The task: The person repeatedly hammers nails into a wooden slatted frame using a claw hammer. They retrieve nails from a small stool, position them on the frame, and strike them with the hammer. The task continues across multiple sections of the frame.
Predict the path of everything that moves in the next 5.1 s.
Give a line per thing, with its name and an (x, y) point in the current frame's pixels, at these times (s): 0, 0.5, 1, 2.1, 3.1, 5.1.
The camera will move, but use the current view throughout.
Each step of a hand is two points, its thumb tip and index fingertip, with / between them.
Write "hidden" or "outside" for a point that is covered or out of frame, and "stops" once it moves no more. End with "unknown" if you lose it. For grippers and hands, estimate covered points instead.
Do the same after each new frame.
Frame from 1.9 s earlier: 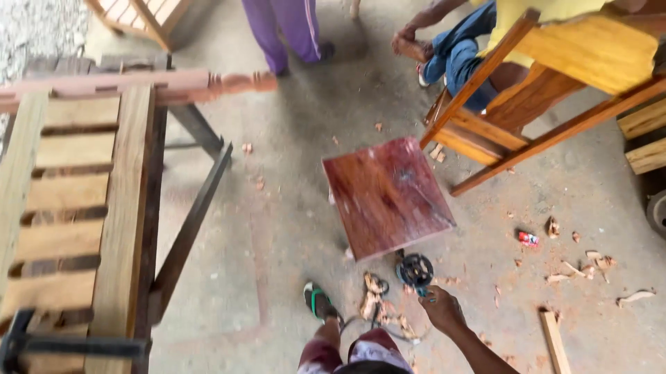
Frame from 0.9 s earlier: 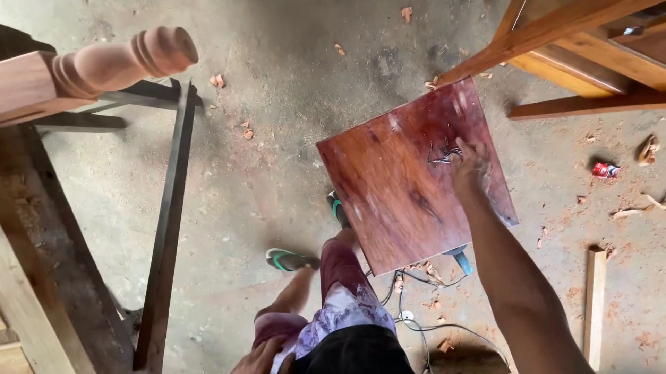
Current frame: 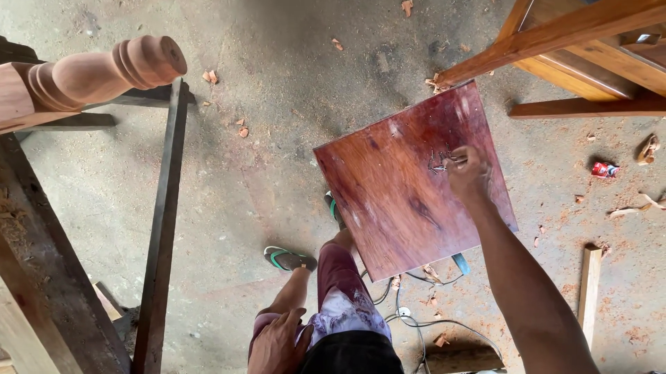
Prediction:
bunch of small metal nails: (452, 161) (444, 159) (461, 158) outside outside hidden
left hand: (309, 327)/(302, 311) (313, 328)/(305, 313) (318, 316)/(312, 303) outside outside outside
right hand: (444, 165)/(451, 161) (443, 154)/(445, 154) (448, 160)/(454, 159) outside outside outside

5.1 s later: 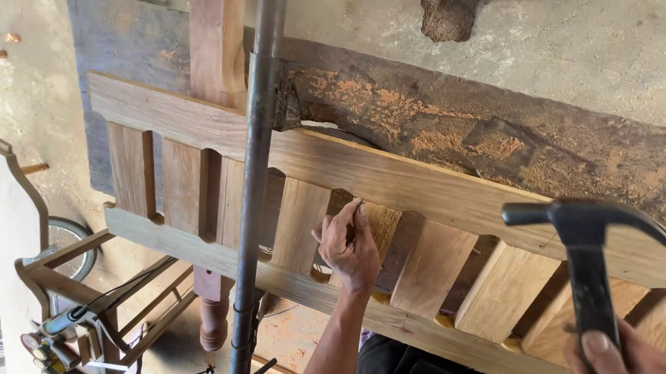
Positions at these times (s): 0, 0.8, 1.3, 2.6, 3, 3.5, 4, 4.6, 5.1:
black claw hammer: (589, 275) (534, 150) (534, 224) (456, 241) (440, 252) (443, 240) (468, 235) (446, 233) (452, 243)
left hand: (364, 206)/(359, 200) (363, 205)/(359, 202) (370, 212)/(368, 206) (367, 217)/(364, 211) (344, 217)/(340, 209) (339, 218)/(333, 213) (339, 218)/(334, 212) (337, 216)/(330, 209) (333, 216)/(327, 211)
right hand: (601, 335)/(586, 325) (554, 169)/(559, 192) (563, 311)/(567, 275) (472, 288)/(497, 289) (465, 295)/(480, 284) (467, 287)/(488, 276) (469, 284)/(489, 282) (477, 279)/(493, 257) (475, 282)/(486, 262)

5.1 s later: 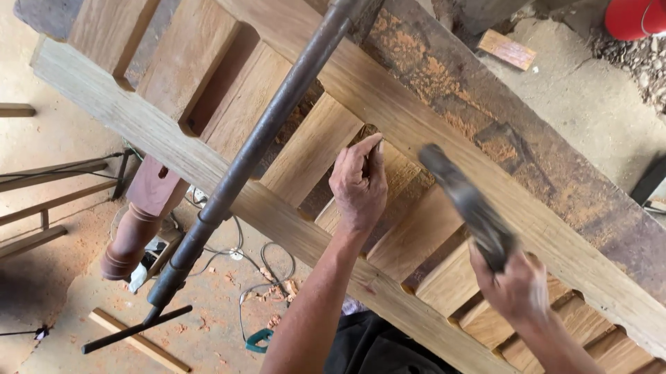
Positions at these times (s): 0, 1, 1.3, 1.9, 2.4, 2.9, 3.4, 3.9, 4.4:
black claw hammer: (472, 210) (554, 354) (564, 363) (520, 229) (502, 163) (485, 174) (440, 157) (410, 146) (420, 149)
bunch of small metal nails: hidden outside (471, 369) hidden hidden hidden hidden hidden hidden
left hand: (378, 147)/(376, 139) (468, 356)/outside (445, 326)/(490, 352) (457, 313)/(467, 301) (344, 116)/(345, 118) (345, 103)/(341, 97) (341, 99)/(341, 95) (330, 98)/(328, 87) (331, 102)/(332, 92)
right hand: (478, 251)/(485, 239) outside outside (476, 293)/(493, 287) (470, 225)/(480, 220) (462, 225)/(475, 219) (440, 208)/(453, 207) (420, 192)/(437, 191) (429, 189)/(443, 191)

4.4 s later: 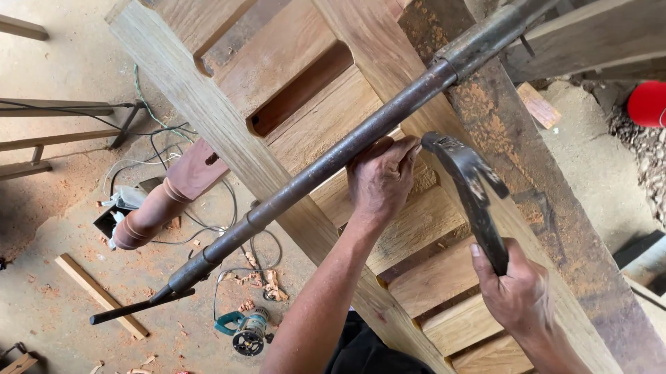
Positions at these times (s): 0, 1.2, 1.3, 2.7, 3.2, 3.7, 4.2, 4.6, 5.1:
black claw hammer: (477, 210) (478, 206) (493, 204) (531, 275) outside outside outside outside outside
left hand: (416, 151)/(419, 143) (401, 146)/(398, 141) (398, 146)/(396, 142) (414, 185)/(412, 182) outside outside outside outside outside
right hand: (477, 252)/(487, 255) (479, 247)/(493, 250) (484, 246)/(497, 244) (494, 318)/(501, 327) outside outside outside outside outside

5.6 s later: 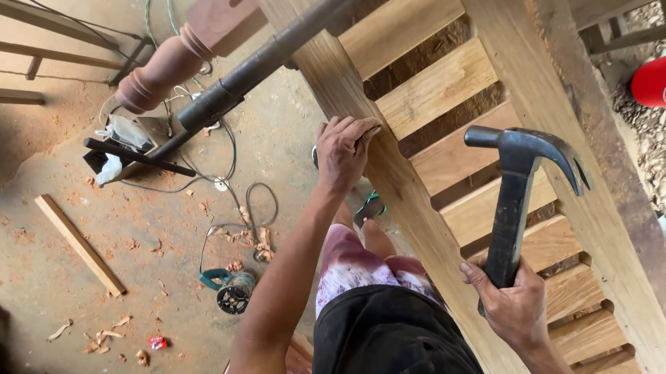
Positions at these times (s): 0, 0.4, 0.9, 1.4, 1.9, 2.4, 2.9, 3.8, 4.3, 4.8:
black claw hammer: (511, 210) (493, 203) (462, 190) (437, 175) (441, 175) (456, 178) (468, 194) (435, 174) (452, 177) (482, 174)
left hand: (375, 128)/(375, 123) (379, 126)/(379, 120) (378, 123)/(377, 120) (377, 129)/(375, 122) (376, 130)/(375, 123) (369, 125)/(366, 123) (357, 129)/(356, 128) (347, 187)/(344, 173) (376, 206)/(380, 190) (380, 211)/(431, 202)
right hand: (466, 265)/(474, 266) (462, 262)/(470, 261) (448, 247)/(464, 244) (438, 217)/(452, 217) (442, 219)/(452, 219) (439, 223)/(452, 222) (439, 210)/(451, 207) (439, 214)/(451, 215) (425, 236)/(439, 241) (430, 238)/(444, 229)

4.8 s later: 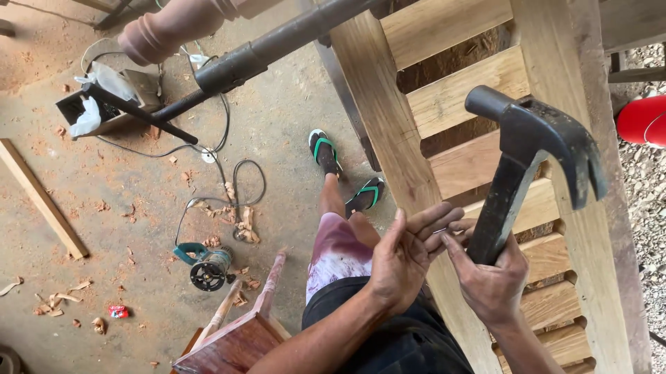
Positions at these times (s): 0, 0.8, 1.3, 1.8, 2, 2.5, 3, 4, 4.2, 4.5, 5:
black claw hammer: (510, 187) (514, 159) (505, 131) (491, 139) (481, 134) (446, 108) (438, 108) (435, 114) (469, 105) (446, 108) (427, 101)
left hand: (401, 210)/(452, 207) (428, 230)/(450, 206) (375, 65)/(374, 56) (378, 44)/(361, 20) (380, 43)/(362, 21) (379, 42)/(358, 19) (377, 44)/(356, 20) (373, 80)/(339, 49) stops
right hand: (446, 243)/(462, 235) (456, 221)/(464, 216) (453, 189)/(462, 186) (452, 192)/(459, 189) (451, 184)/(459, 181) (443, 147)/(458, 151) (444, 145)/(453, 149) (436, 152)/(454, 157) (439, 143)/(454, 131) (438, 149)/(451, 152) (434, 136)/(447, 136)

